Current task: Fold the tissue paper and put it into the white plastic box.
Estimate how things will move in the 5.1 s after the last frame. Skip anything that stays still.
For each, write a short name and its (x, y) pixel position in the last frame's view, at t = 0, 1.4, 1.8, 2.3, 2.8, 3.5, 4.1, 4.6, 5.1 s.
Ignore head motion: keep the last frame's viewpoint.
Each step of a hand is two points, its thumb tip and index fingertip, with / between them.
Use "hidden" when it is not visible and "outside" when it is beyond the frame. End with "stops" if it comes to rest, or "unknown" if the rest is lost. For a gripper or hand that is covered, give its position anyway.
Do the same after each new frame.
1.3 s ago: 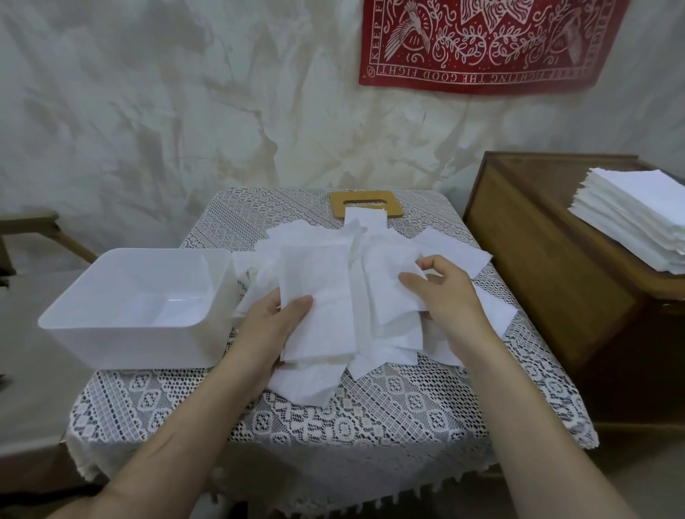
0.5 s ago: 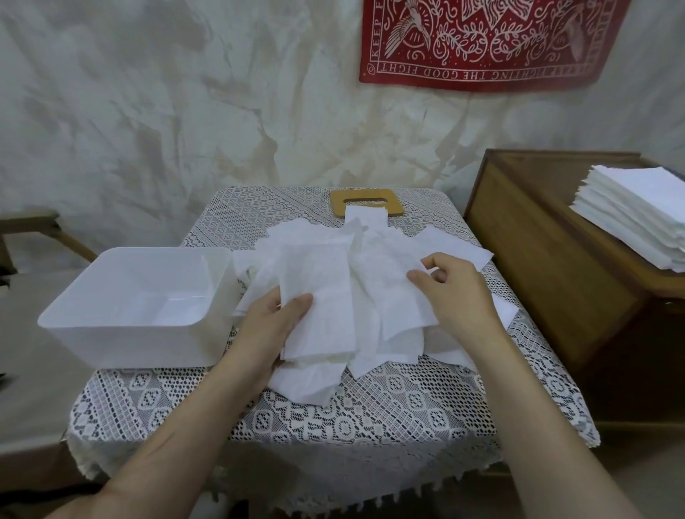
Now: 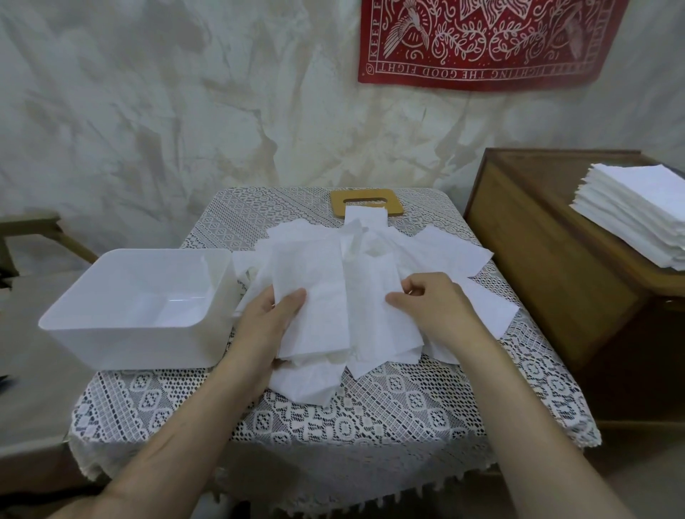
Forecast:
stack of folded white tissues: (311, 299) (327, 299) (326, 299) (336, 305) (375, 303) (420, 353) (415, 352) (413, 354) (409, 355)
white tissue sheet: (381, 305) (329, 293) (327, 294) hidden hidden hidden hidden hidden hidden
left hand: (300, 289)/(306, 285) (292, 275)/(319, 279) (313, 284)/(320, 276) (326, 295)/(334, 286) (353, 300)/(350, 284) (412, 343)/(395, 316) (405, 346)/(389, 334) (391, 355)/(385, 344) (385, 347)/(387, 338)
right hand: (390, 295)/(417, 304) (349, 283)/(348, 292) (345, 282)/(342, 288) (353, 280)/(364, 264) (411, 280)/(407, 278) (451, 354)/(446, 337) (449, 340)/(445, 329) (454, 350)/(443, 338) (445, 341)/(432, 331)

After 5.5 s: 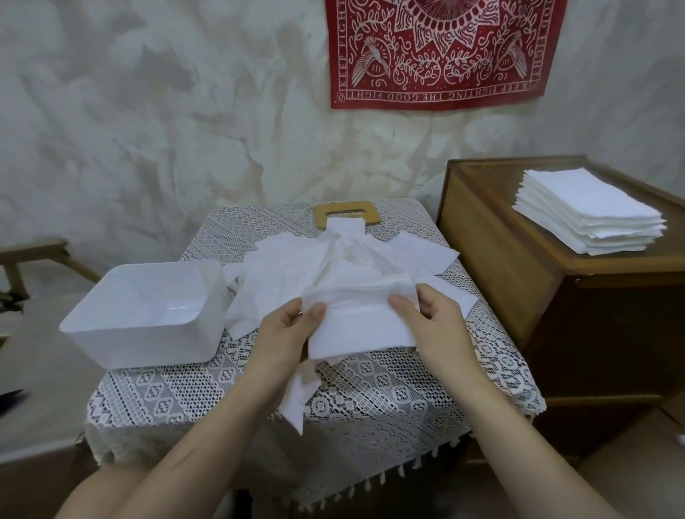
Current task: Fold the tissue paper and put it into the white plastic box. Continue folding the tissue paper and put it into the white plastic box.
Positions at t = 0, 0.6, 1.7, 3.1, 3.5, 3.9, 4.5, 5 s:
white plastic box: (149, 312) (149, 312) (149, 312) (146, 310) (164, 295) (170, 288) stops
stack of folded white tissues: (361, 319) (162, 270) (176, 291) stops
white tissue sheet: hidden hidden hidden hidden (285, 353) (285, 353) (285, 353) (293, 320)
left hand: (321, 307)/(331, 308) (101, 262)/(108, 285) (109, 302)/(106, 299) (180, 330)/(178, 332) (192, 313)/(194, 313) (231, 312)/(228, 297) (276, 341)/(281, 341) (272, 307)/(270, 327)
right hand: (389, 297)/(389, 305) (206, 269)/(206, 283) (191, 292)/(198, 289) (243, 332)/(233, 330) (296, 346)/(289, 343) (306, 350)/(304, 336) (284, 357)/(287, 350) (293, 286)/(298, 291)

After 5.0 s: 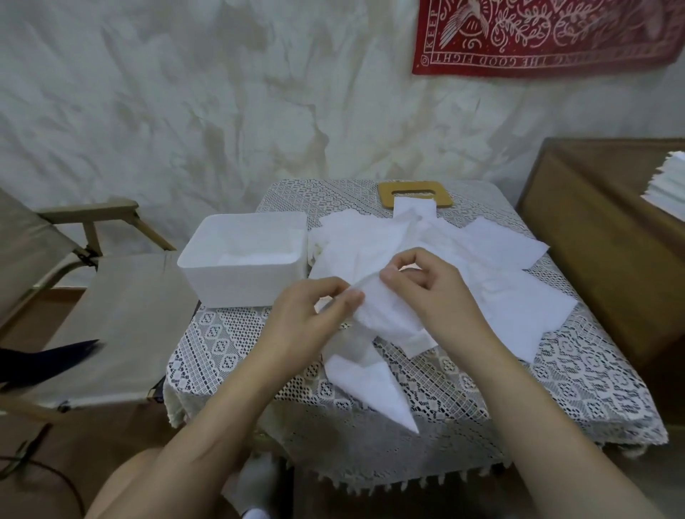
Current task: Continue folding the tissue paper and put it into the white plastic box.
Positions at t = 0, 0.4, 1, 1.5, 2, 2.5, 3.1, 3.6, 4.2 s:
white tissue sheet: (380, 307) (385, 279) (409, 263) (388, 277) (362, 303) (353, 300) (373, 294) (372, 291) (367, 291)
left hand: (357, 290)/(351, 311) (364, 257)/(372, 277) (365, 280)/(366, 266) (359, 251)/(363, 283) (349, 284)/(358, 289) (342, 280)/(348, 282) (362, 276)/(365, 281) (356, 268)/(357, 281) (354, 270)/(356, 287)
right hand: (382, 269)/(387, 275) (398, 266)/(397, 269) (448, 231)/(448, 245) (405, 247)/(403, 249) (379, 290)/(380, 296) (384, 292)/(385, 287) (381, 270)/(378, 266) (395, 256)/(399, 288) (382, 277)/(400, 297)

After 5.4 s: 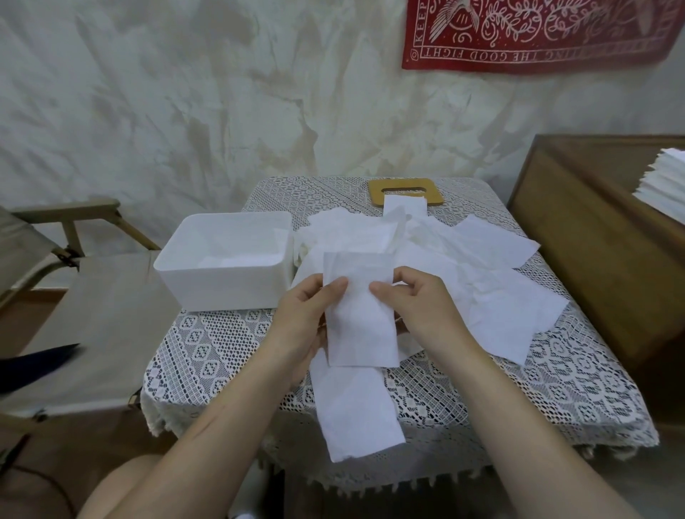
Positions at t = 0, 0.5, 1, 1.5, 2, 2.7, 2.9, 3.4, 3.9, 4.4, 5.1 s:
white tissue sheet: (361, 309) (320, 309) (313, 308) (334, 308) (343, 309) (332, 310) (332, 312) hidden hidden hidden hidden
white tissue sheet: (356, 406) (357, 401) (366, 374) (396, 313) (408, 306) (375, 310) (373, 309) (360, 311) (362, 311) (356, 305) (338, 302)
white tissue sheet: hidden hidden hidden hidden hidden hidden hidden (431, 271) (431, 271) (431, 271) (389, 295)
left hand: (346, 282)/(353, 281) (312, 284)/(321, 288) (304, 283)/(314, 291) (325, 283)/(336, 286) (333, 282)/(344, 284) (338, 283)/(355, 281) (337, 282)/(354, 280) (348, 285)/(360, 286) (355, 296)/(358, 293) (348, 285)/(356, 289) (329, 283)/(337, 283)
right hand: (374, 285)/(376, 295) (359, 348)/(375, 349) (372, 324)/(381, 332) (413, 297)/(423, 275) (425, 286)/(423, 291) (399, 287)/(399, 295) (398, 285)/(391, 290) (379, 284)/(375, 288) (387, 299)/(392, 310) (432, 316)/(425, 313) (409, 288)/(395, 286)

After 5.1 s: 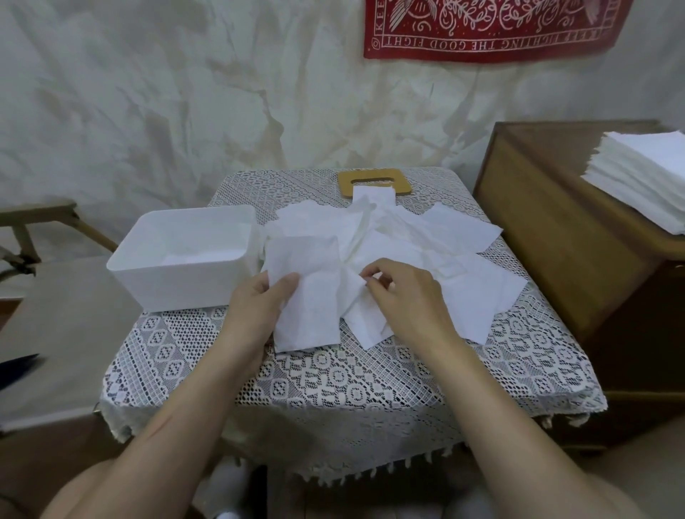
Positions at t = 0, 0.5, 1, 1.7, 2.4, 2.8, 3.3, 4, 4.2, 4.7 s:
white tissue sheet: (305, 294) (299, 295) (312, 296) (321, 298) (307, 296) (306, 316) (300, 315) (312, 306) (306, 306) hidden
white tissue sheet: (353, 284) (358, 271) (400, 281) (394, 276) (372, 289) (336, 300) (334, 304) (365, 307) (352, 296) (329, 299)
left hand: (295, 275)/(303, 275) (288, 277)/(296, 278) (302, 277)/(311, 277) (310, 280)/(320, 282) (296, 276)/(307, 277) (311, 287)/(326, 286) (306, 284)/(322, 283) (306, 273)/(326, 272) (304, 269)/(328, 267) (320, 288)/(325, 279)
right hand: (374, 277)/(362, 275) (376, 271)/(378, 285) (421, 291)/(428, 261) (410, 293)/(410, 295) (396, 271)/(393, 276) (346, 284)/(344, 293) (336, 284)/(334, 274) (369, 275)/(371, 284) (366, 274)/(365, 281) (343, 270)/(352, 268)

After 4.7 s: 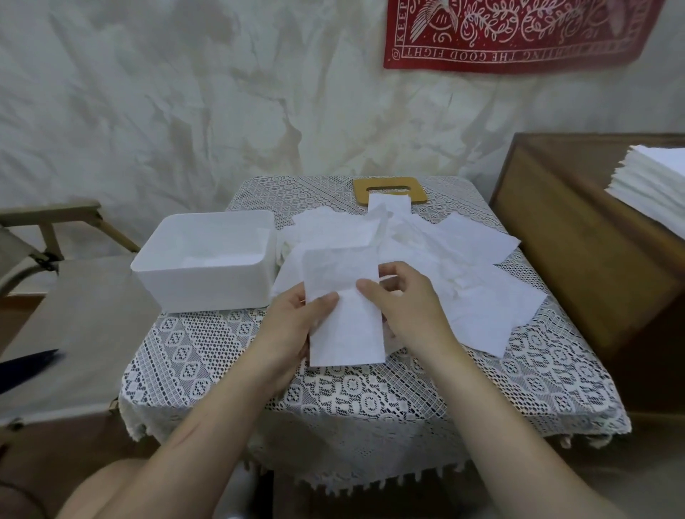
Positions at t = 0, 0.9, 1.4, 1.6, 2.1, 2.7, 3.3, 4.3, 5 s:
white tissue sheet: (345, 306) (340, 303) (333, 305) (331, 301) (341, 303) hidden hidden hidden hidden
white tissue sheet: hidden (395, 304) (390, 298) (394, 290) (411, 318) (369, 317) (357, 306) (346, 299) (336, 309)
white tissue sheet: hidden hidden hidden hidden hidden hidden (414, 268) (419, 290) (385, 285)
left hand: (335, 295)/(340, 287) (326, 284)/(336, 287) (319, 287)/(330, 288) (316, 284)/(328, 284) (328, 282)/(344, 285) (357, 298)/(368, 293) (343, 293)/(351, 288) (333, 286)/(343, 282) (337, 285)/(352, 280)
right hand: (359, 278)/(368, 276) (413, 267)/(419, 257) (407, 260)/(404, 259) (419, 247)/(415, 249) (433, 254)/(425, 253) (383, 255)/(377, 254) (385, 296)/(384, 304) (434, 293)/(438, 300) (401, 269)/(394, 272)

